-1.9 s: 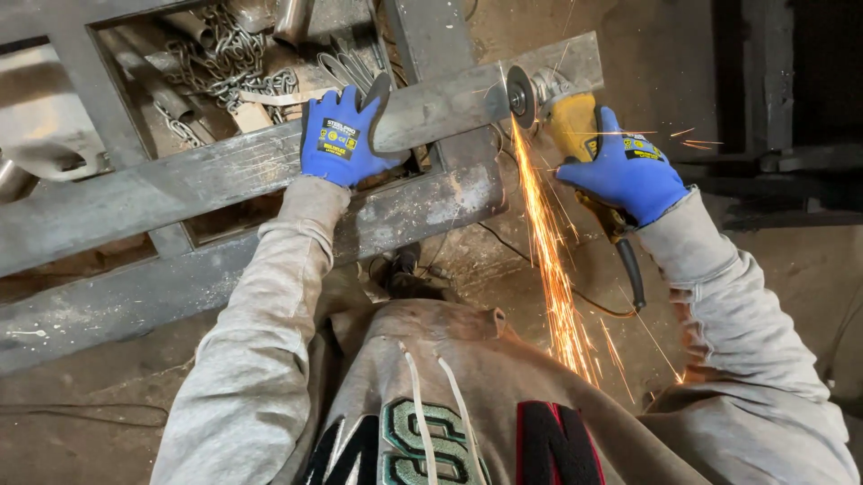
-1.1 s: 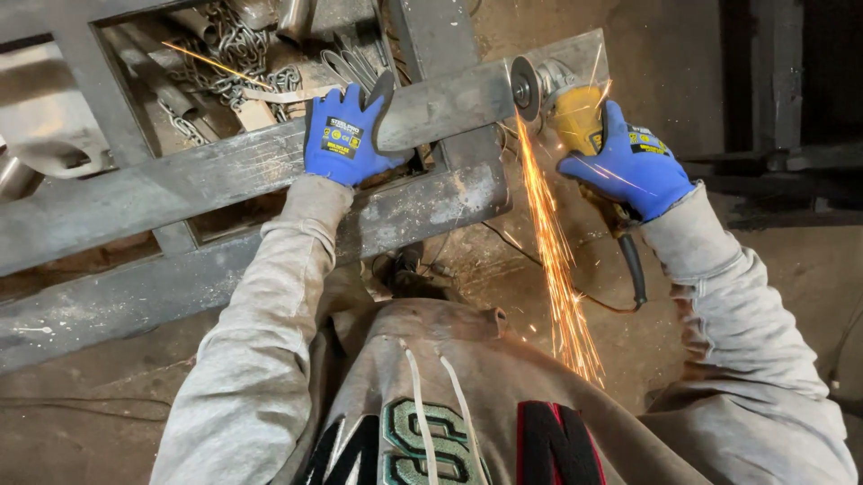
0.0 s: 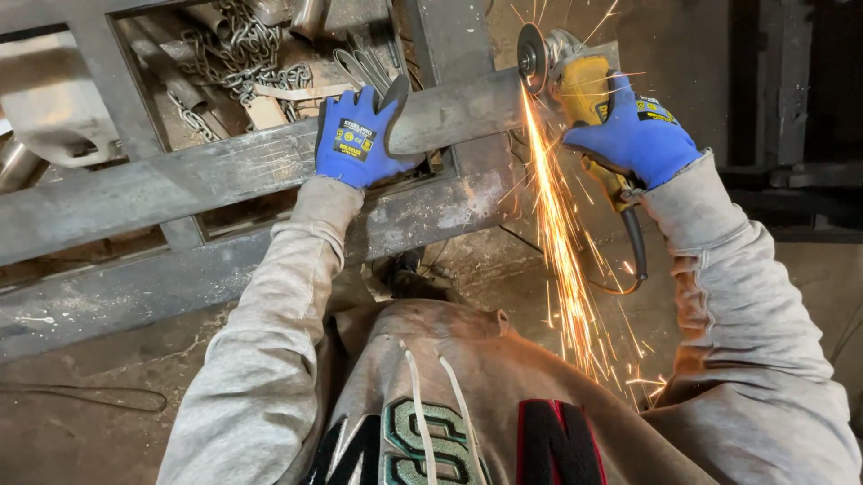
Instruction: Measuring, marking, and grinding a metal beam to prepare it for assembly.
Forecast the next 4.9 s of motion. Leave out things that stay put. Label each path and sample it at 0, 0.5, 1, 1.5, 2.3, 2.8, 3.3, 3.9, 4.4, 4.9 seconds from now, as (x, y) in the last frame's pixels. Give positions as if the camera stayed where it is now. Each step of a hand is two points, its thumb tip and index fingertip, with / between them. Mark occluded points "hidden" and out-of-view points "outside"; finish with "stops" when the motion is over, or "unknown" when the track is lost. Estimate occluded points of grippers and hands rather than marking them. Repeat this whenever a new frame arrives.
yellow angle grinder: (588, 100) (586, 95) (587, 107) (590, 141) (590, 145) (588, 122) (582, 101) (586, 108) (590, 153) (590, 152)
right hand: (566, 143)/(619, 76) (566, 137)/(621, 66) (569, 150)/(620, 85) (575, 181)/(629, 116) (575, 185)/(629, 124) (569, 163)/(620, 96) (567, 141)/(618, 76) (568, 152)/(588, 99) (579, 196)/(628, 133) (575, 193)/(622, 134)

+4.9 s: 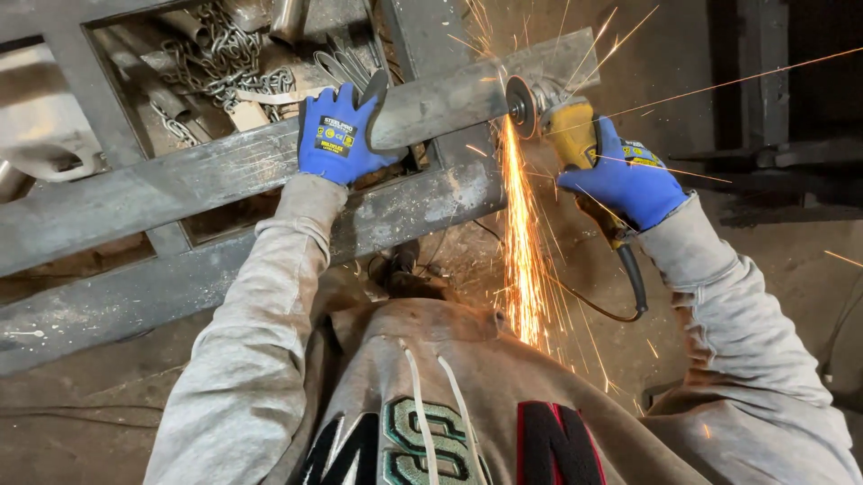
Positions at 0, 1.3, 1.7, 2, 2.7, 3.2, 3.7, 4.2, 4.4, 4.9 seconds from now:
yellow angle grinder: (574, 141) (565, 82) (566, 86) (572, 100) (574, 144) (575, 143) (575, 138) (576, 124) (572, 113) (570, 101)
right hand: (560, 183)/(606, 122) (547, 121)/(591, 65) (550, 128)/(594, 68) (556, 142)/(605, 72) (562, 185)/(611, 121) (561, 184)/(610, 119) (559, 180)/(612, 116) (558, 167)/(612, 98) (555, 158)/(606, 86) (551, 145)/(609, 74)

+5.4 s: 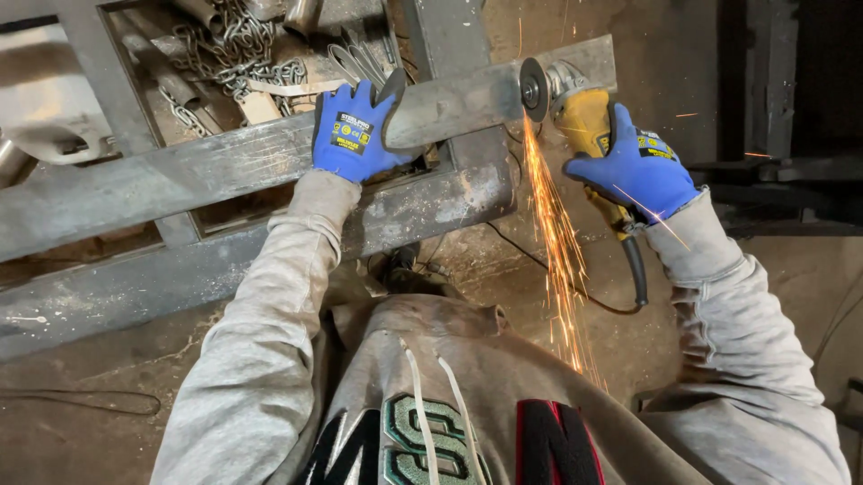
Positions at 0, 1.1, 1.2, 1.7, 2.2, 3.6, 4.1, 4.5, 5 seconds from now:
yellow angle grinder: (587, 129) (584, 108) (585, 110) (589, 139) (577, 92) (624, 257) (440, 197) (15, 249) outside
left hand: (410, 163)/(392, 95) (411, 165)/(393, 98) (411, 163)/(393, 97) (408, 163)/(393, 95) (413, 161)/(394, 94) (413, 155)/(395, 85) (374, 236)/(353, 188) (195, 343)/(134, 272) (60, 381)/(18, 322)
right hand: (571, 170)/(625, 107) (564, 150)/(622, 83) (566, 154)/(621, 86) (575, 181)/(624, 116) (562, 132)/(609, 66) (621, 287)/(615, 247) (475, 239)/(449, 193) (86, 260)/(84, 242) outside

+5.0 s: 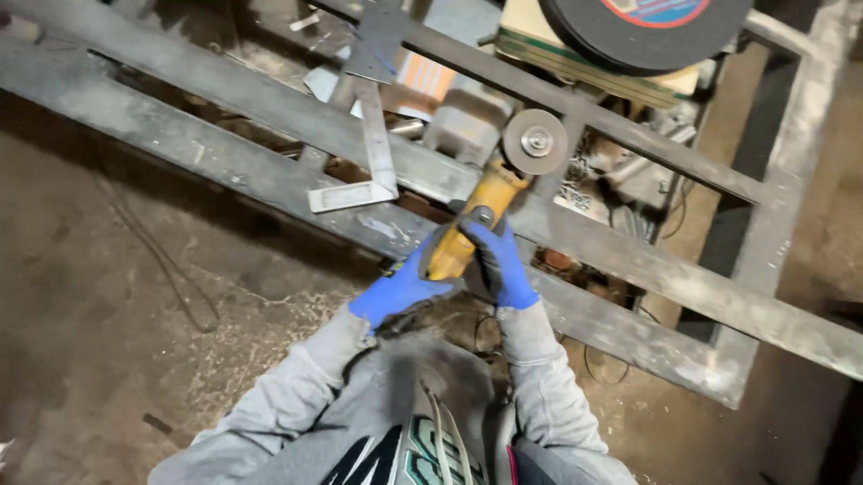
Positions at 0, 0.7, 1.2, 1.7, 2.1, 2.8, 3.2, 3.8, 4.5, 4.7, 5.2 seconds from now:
yellow angle grinder: (492, 198) (283, 117) (305, 122) (283, 112) (283, 112) hidden hidden hidden hidden hidden hidden
small rectangular steel plate with holes: (378, 42) (378, 42) (420, 63) (472, 101) (584, 249) (768, 338) (790, 365) (784, 375) (766, 370) (774, 370) (776, 372)
blue ballpoint pen: (376, 53) (376, 53) (408, 58) (481, 78) (608, 257) outside outside outside outside outside outside
left hand: (454, 286)/(450, 229) (288, 192)/(269, 159) (309, 201)/(273, 153) (276, 179)/(232, 145) (557, 244)/(558, 240) (696, 349)/(726, 308) (719, 371)/(755, 341) (714, 379)/(752, 350) (700, 376)/(733, 348) (708, 377)/(744, 347) (710, 378)/(744, 349)
right hand: (464, 222)/(470, 197) (434, 96)/(433, 110) (436, 88)/(437, 100) (494, 143)/(493, 151) (561, 306)/(562, 295) (771, 469)/(759, 456) (812, 458)/(792, 444) (805, 446)/(804, 433) (795, 455)/(792, 439) (785, 458)/(783, 443) (791, 461)/(785, 444)

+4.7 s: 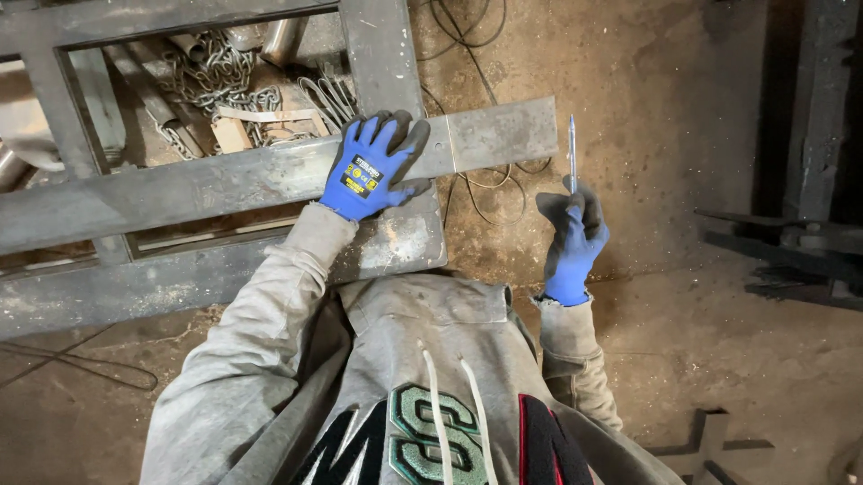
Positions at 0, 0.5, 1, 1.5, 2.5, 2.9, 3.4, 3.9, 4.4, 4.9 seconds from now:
small rectangular steel plate with holes: (419, 150) (420, 151) (420, 148) (420, 146) (407, 141) (409, 143) (373, 148) hidden hidden hidden
blue ballpoint pen: (572, 158) (571, 164) (568, 166) (569, 167) (561, 181) (401, 176) hidden hidden hidden hidden
left hand: (419, 192)/(421, 128) (420, 194)/(422, 131) (422, 190)/(423, 125) (418, 188)/(420, 129) (431, 189)/(427, 138) (444, 183)/(448, 162) (446, 171)/(452, 141) (450, 167)/(449, 139) (445, 184)/(451, 170) (471, 155)/(474, 142)
right hand: (575, 204)/(573, 184) (574, 207)/(571, 186) (573, 208)/(569, 188) (573, 209)/(574, 189) (578, 206)/(587, 187) (469, 159)/(467, 148) (317, 136)/(278, 116) (299, 149)/(281, 138) (296, 164)/(284, 147) (293, 159)/(283, 152)

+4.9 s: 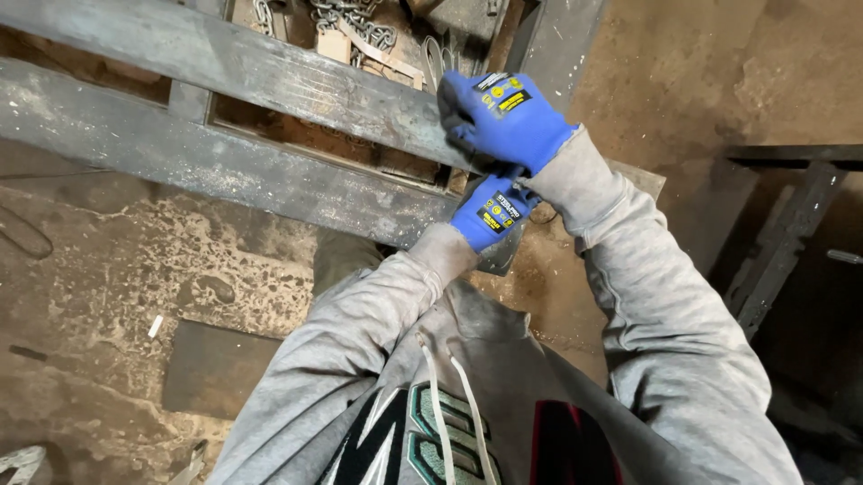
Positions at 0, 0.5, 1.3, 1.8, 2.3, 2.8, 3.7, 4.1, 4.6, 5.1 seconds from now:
small rectangular steel plate with holes: hidden hidden (511, 166) (520, 199) (521, 202) (518, 223) (323, 226) (266, 228) stops
blue ballpoint pen: hidden hidden hidden hidden (609, 302) (601, 276) (618, 291) (543, 281) (435, 285) (460, 317)
metal try square: hidden hidden hidden hidden hidden hidden hidden outside outside (187, 78)
left hand: (535, 203)/(542, 194) (517, 206)/(532, 192) (529, 209)/(548, 176) (529, 232)/(562, 194) (529, 242)/(558, 198) (524, 263)/(548, 227) (324, 266)/(336, 211) (222, 274)/(240, 197) (50, 136)/outside (224, 214)/(216, 153)
right hand: (455, 121)/(452, 109) (445, 130)/(439, 92) (658, 167)/(648, 160) (647, 263)/(644, 247) (641, 301)/(630, 296) (653, 308)/(629, 315) (684, 315)/(645, 312) (594, 318)/(572, 300) (473, 315)/(471, 294) (483, 369)/(494, 330)

